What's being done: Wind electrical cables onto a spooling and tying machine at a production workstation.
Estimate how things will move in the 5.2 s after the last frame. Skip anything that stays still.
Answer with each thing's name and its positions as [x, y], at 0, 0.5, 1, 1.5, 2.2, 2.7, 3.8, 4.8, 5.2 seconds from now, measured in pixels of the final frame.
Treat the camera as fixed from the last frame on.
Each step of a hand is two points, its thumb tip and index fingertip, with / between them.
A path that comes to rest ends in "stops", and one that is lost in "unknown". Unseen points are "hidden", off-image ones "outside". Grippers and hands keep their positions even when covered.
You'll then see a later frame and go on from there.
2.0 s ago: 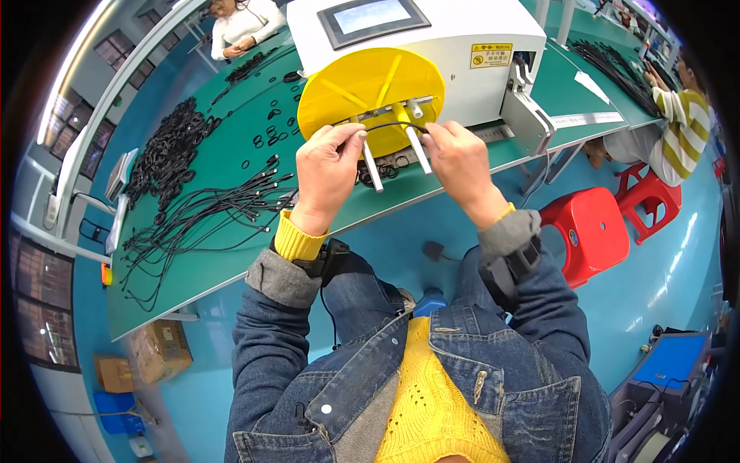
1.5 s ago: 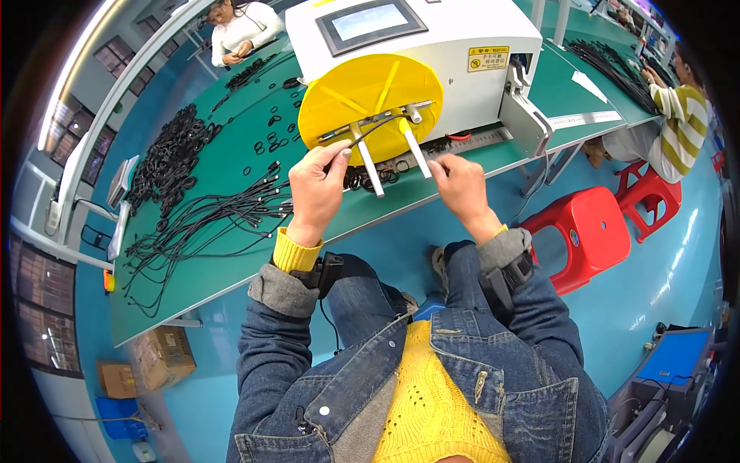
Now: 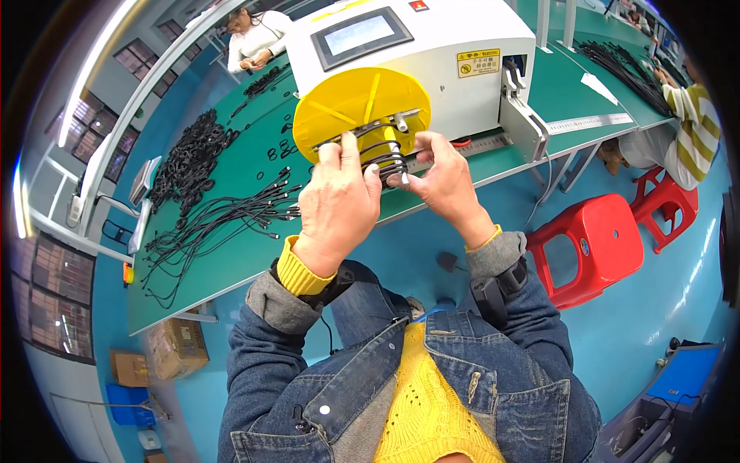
black cable: [384, 166] [387, 162] [402, 196] [401, 280] [409, 279] [395, 282] [378, 254] [377, 266] [396, 270]
small black rubber band: hidden hidden hidden hidden hidden hidden [399, 276] [378, 262] hidden
left hand: [372, 170]/[351, 138] [376, 170]/[359, 142] [397, 209]/[382, 200] [406, 237]/[422, 253] [423, 297]/[415, 299] [404, 300]/[401, 306] [395, 263]/[396, 263] [363, 249]/[402, 254] [392, 284]/[411, 270]
right hand: [393, 176]/[412, 141] [384, 187]/[395, 134] [404, 198]/[413, 179] [408, 260]/[414, 249] [408, 276]/[408, 266] [398, 280]/[393, 274] [415, 289]/[408, 293] [425, 248]/[418, 242] [402, 253]/[409, 255]

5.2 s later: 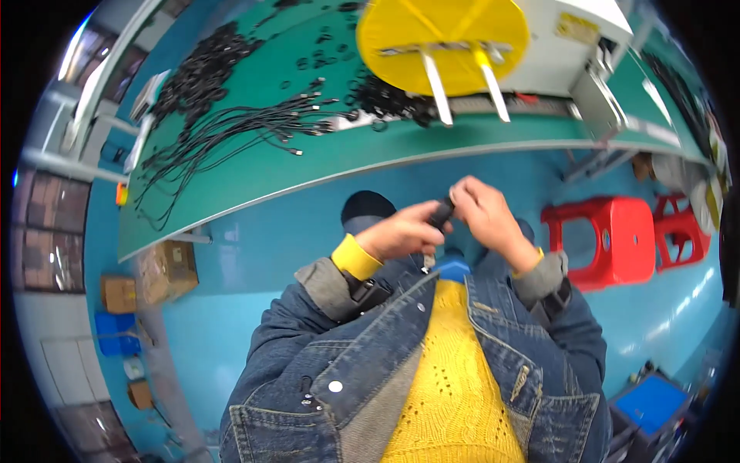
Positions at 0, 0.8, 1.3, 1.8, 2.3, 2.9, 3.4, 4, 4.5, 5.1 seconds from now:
black cable: [441, 214] [250, 75] hidden hidden hidden hidden hidden hidden hidden hidden
black cable: hidden hidden [255, 121] [460, 105] [448, 55] [426, 53] [449, 70] [479, 80] [457, 83] [472, 90]
left hand: [436, 231]/[455, 217] [260, 95]/[272, 100] [307, 107]/[307, 100] [433, 104]/[439, 90] [425, 63]/[425, 60] [407, 71]/[409, 56] [410, 93]/[413, 72] [458, 90]/[468, 66] [437, 93]/[434, 46] [462, 104]/[454, 90]
right hand: [451, 196]/[456, 201] [424, 221]/[439, 234] [442, 225]/[448, 228] [509, 136]/[523, 105] [482, 77]/[492, 81] [505, 145]/[514, 160] [500, 172]/[507, 184] [483, 116]/[490, 120] [468, 105]/[491, 50] [465, 98]/[485, 75]

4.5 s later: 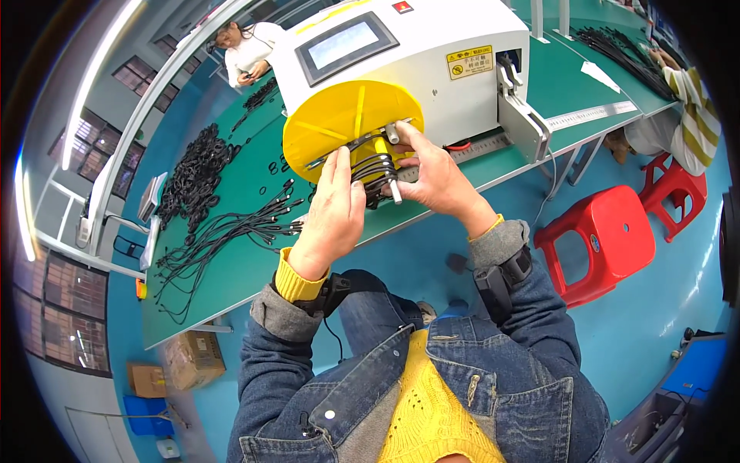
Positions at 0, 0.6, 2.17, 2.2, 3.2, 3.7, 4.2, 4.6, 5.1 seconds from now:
black cable: [373, 171] [389, 173] [408, 286] [406, 287] [374, 282] [322, 238] [331, 221] [356, 207] [359, 225]
small black rubber band: hidden hidden hidden hidden hidden hidden hidden [380, 203] [374, 235]
left hand: [357, 187]/[344, 148] [375, 192]/[367, 181] [419, 303]/[414, 312] [420, 304]/[414, 313] [384, 290]/[383, 296] [326, 236]/[328, 244] [333, 221]/[337, 229] [350, 213]/[346, 216] [363, 231]/[367, 227]
right hand: [390, 185]/[398, 126] [383, 182]/[391, 156] [410, 288]/[413, 279] [411, 289]/[413, 280] [379, 265]/[372, 252] [346, 218]/[347, 215] [344, 224]/[344, 222] [383, 197]/[382, 200] [381, 228]/[380, 235]

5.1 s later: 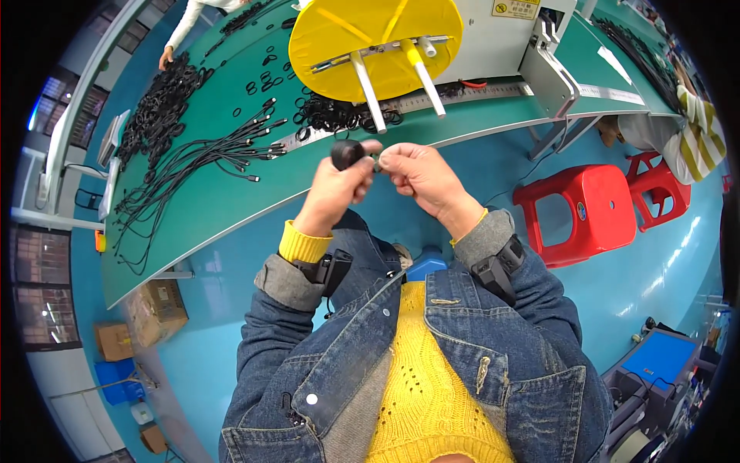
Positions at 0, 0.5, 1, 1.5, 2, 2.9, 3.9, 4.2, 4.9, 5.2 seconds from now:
black cable: [347, 154] [376, 183] [395, 199] [400, 205] [397, 201] [396, 213] [166, 138] hidden hidden hidden
black cable: hidden hidden hidden hidden hidden hidden hidden [212, 151] [245, 204] [411, 205]
small black rubber band: [376, 161] [414, 194] [409, 198] [404, 201] [399, 205] hidden hidden hidden hidden hidden
left hand: [364, 156]/[366, 153] [397, 196]/[396, 199] [435, 214]/[430, 208] [393, 171]/[441, 204] [376, 204]/[428, 201] [404, 233]/[401, 222] [202, 108]/[204, 112] [242, 128]/[238, 125] [317, 183]/[321, 178] [393, 216]/[396, 222]
right hand: [387, 154]/[385, 161] [415, 196]/[401, 191] [418, 232]/[416, 191] [453, 201]/[451, 193] [453, 182]/[450, 181] [399, 217]/[397, 201] [392, 227]/[395, 226] [392, 226]/[395, 225] [414, 190]/[423, 149] [464, 176]/[469, 152]

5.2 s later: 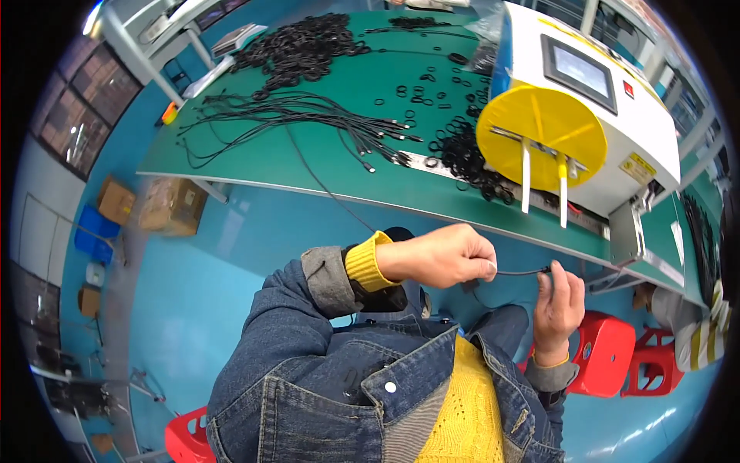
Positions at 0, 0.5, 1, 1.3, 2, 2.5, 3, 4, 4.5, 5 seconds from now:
black cable: [504, 273] [546, 176] [544, 155] [535, 153] [542, 180] [558, 186] [543, 189] [508, 269] [481, 287] [473, 284]
left hand: [493, 274]/[488, 279] [531, 173]/[528, 179] [527, 154]/[526, 156] [510, 155]/[512, 154] [510, 184]/[517, 166] [541, 198]/[550, 174] [533, 193]/[532, 146] [509, 269]/[500, 260] [500, 273]/[492, 297] [484, 296]/[472, 307]
right hand: [546, 274]/[562, 260] [564, 213]/[575, 205] [564, 188]/[565, 189] [548, 241]/[549, 242] [525, 268]/[523, 269] [543, 234]/[544, 235] [539, 209]/[576, 167] [506, 269]/[517, 261] [485, 279]/[494, 273] [474, 286]/[478, 283]

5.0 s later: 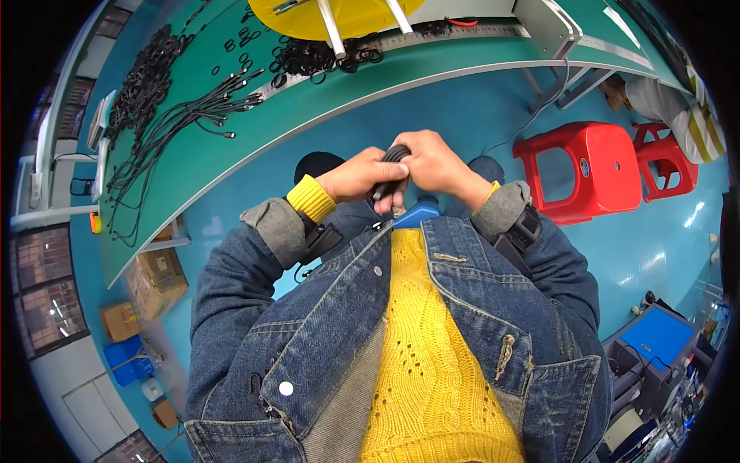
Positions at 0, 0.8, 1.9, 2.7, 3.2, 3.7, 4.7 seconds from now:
black cable: [392, 164] [391, 173] [373, 156] [376, 90] [396, 54] [388, 55] [385, 91]
small black rubber band: hidden hidden hidden [408, 59] [412, 52] [412, 55] [417, 91]
left hand: [408, 171]/[407, 189] [401, 196]/[394, 202] [392, 164]/[387, 171] [395, 97]/[386, 99] [403, 60]/[391, 50] [401, 60]/[387, 48] [410, 102]/[395, 99]
right hand: [396, 166]/[400, 159] [397, 174]/[393, 170] [424, 61]/[421, 51] [414, 57]/[418, 52] [418, 56]/[416, 51] [419, 51]/[417, 45] [416, 93]/[411, 93]

